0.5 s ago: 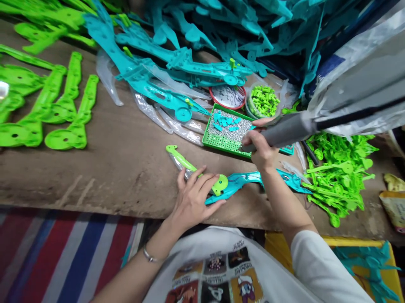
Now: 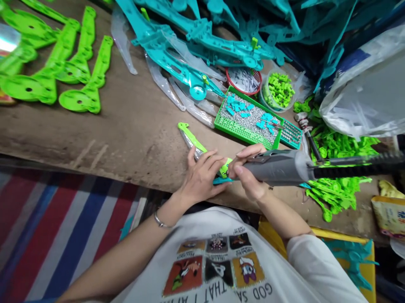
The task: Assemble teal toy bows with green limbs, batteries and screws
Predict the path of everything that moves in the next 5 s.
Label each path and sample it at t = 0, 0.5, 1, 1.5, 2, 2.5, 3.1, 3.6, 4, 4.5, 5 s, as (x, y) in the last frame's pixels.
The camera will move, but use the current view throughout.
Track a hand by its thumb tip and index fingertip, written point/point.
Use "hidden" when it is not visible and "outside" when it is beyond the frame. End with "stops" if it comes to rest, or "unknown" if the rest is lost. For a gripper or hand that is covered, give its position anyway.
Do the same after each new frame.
grey electric screwdriver: (304, 112) (298, 110) (292, 107) (274, 99) (268, 98) (259, 116) (220, 131) (265, 90) (255, 89) (251, 89) (220, 81)
left hand: (229, 179)/(228, 162) (222, 175)/(227, 161) (231, 180)/(235, 160) (234, 179)/(237, 164) (235, 180)/(237, 163) (232, 180)/(237, 167) (230, 179)/(235, 171) (237, 179)/(238, 163) (236, 180)/(239, 166) (237, 179)/(238, 161) (237, 180)/(238, 162)

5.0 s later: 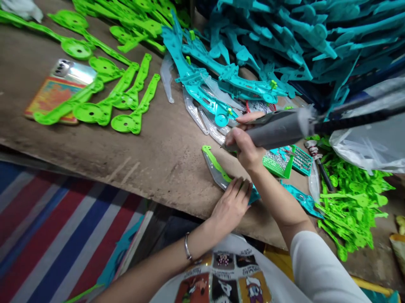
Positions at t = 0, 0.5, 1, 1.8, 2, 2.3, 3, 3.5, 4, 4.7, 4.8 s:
grey electric screwdriver: (254, 123) (224, 116) (285, 129) (339, 172) (334, 166) stops
small green limb with round hub: hidden hidden hidden hidden hidden hidden (324, 234) (333, 225) (301, 210) (284, 210) (286, 211)
thin red and blue wire: hidden hidden hidden hidden (291, 207) (291, 207) (305, 211) (295, 177) (278, 190) (264, 193) (265, 193)
left hand: (250, 204)/(251, 186) (248, 203)/(250, 189) (248, 202)/(253, 186) (223, 196)/(231, 174) (253, 203)/(263, 188) (300, 211)/(298, 210) (313, 211)/(310, 209) (295, 186)/(297, 187) (276, 201)/(273, 196) (259, 201)/(261, 196) (259, 201)/(262, 195)

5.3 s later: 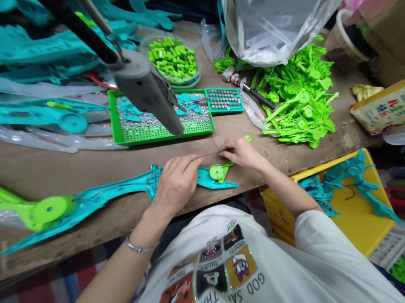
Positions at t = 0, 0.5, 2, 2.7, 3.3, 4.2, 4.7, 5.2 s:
small green limb with round hub: (228, 165) (228, 165) (231, 161) (231, 162) (231, 162) (235, 158) (234, 158) (237, 154)
thin red and blue wire: (211, 154) (217, 150) (211, 156) (214, 159) (226, 162) (233, 156) (233, 156) (237, 152)
left hand: (196, 170)/(205, 159) (203, 161)/(214, 154) (236, 181)/(235, 163) (234, 177)/(236, 165) (229, 170)/(230, 171) (227, 167)/(231, 161) (227, 173)/(234, 161) (229, 169)/(233, 163)
right hand: (222, 154)/(218, 154) (229, 152)/(226, 148) (233, 158)/(228, 155) (237, 159)/(233, 156) (234, 161)/(233, 160) (241, 157)/(237, 158) (240, 155)/(238, 156) (243, 150)/(242, 150)

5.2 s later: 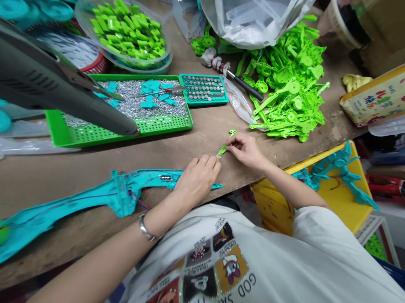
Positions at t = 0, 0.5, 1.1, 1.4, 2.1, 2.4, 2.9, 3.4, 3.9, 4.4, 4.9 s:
right hand: (228, 147)/(227, 147) (228, 149)/(225, 149) (233, 145)/(228, 146) (231, 142)/(229, 142) (229, 143)/(226, 145) (230, 143)/(227, 146) (230, 144)/(229, 148) (229, 142)/(229, 141) (229, 143)/(232, 140) (230, 144)/(231, 143) (235, 152)/(229, 147)

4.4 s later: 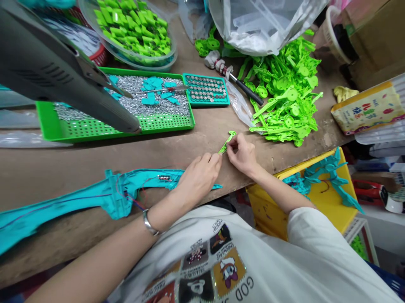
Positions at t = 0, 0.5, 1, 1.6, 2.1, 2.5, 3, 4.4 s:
small green limb with round hub: (221, 151) (221, 150) (216, 160) stops
thin red and blue wire: (225, 146) (225, 146) (212, 163) (206, 166) (205, 167) (204, 165) (201, 167) (180, 173)
left hand: (213, 168)/(220, 159) (214, 167)/(221, 156) (207, 173)/(205, 142) (195, 175)/(196, 168) (194, 175)/(198, 178) (198, 167)/(194, 169) (192, 171)/(190, 176) (168, 176)/(171, 181)
right hand: (230, 146)/(231, 145) (234, 153)/(229, 148) (224, 165)/(218, 162) (213, 166)/(212, 166) (212, 165)/(208, 170) (213, 165)/(208, 170) (213, 167)/(207, 171) (202, 173)/(195, 175)

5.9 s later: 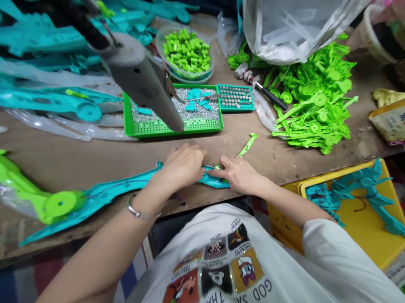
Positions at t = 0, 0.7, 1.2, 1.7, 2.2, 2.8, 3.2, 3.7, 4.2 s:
small clear plastic blade: (264, 110) (264, 110) (264, 110) (262, 108) (264, 103) (240, 161) (239, 162) (242, 160) (244, 156)
thin red and blue wire: (211, 167) (227, 163) stops
left hand: (201, 166)/(202, 166) (205, 182)/(214, 169) (200, 181)/(208, 174) (201, 179)/(206, 172) (203, 180)/(208, 175) (202, 181)/(207, 176) (201, 181)/(207, 177) (232, 181)/(235, 167) (229, 181)/(237, 167)
right hand: (222, 175)/(209, 173) (231, 164)/(218, 163) (288, 117)/(277, 114) (266, 114)/(268, 107) (266, 124)/(266, 106) (248, 165)/(240, 165) (247, 164)/(238, 164) (255, 158)/(246, 154) (254, 140)/(255, 139)

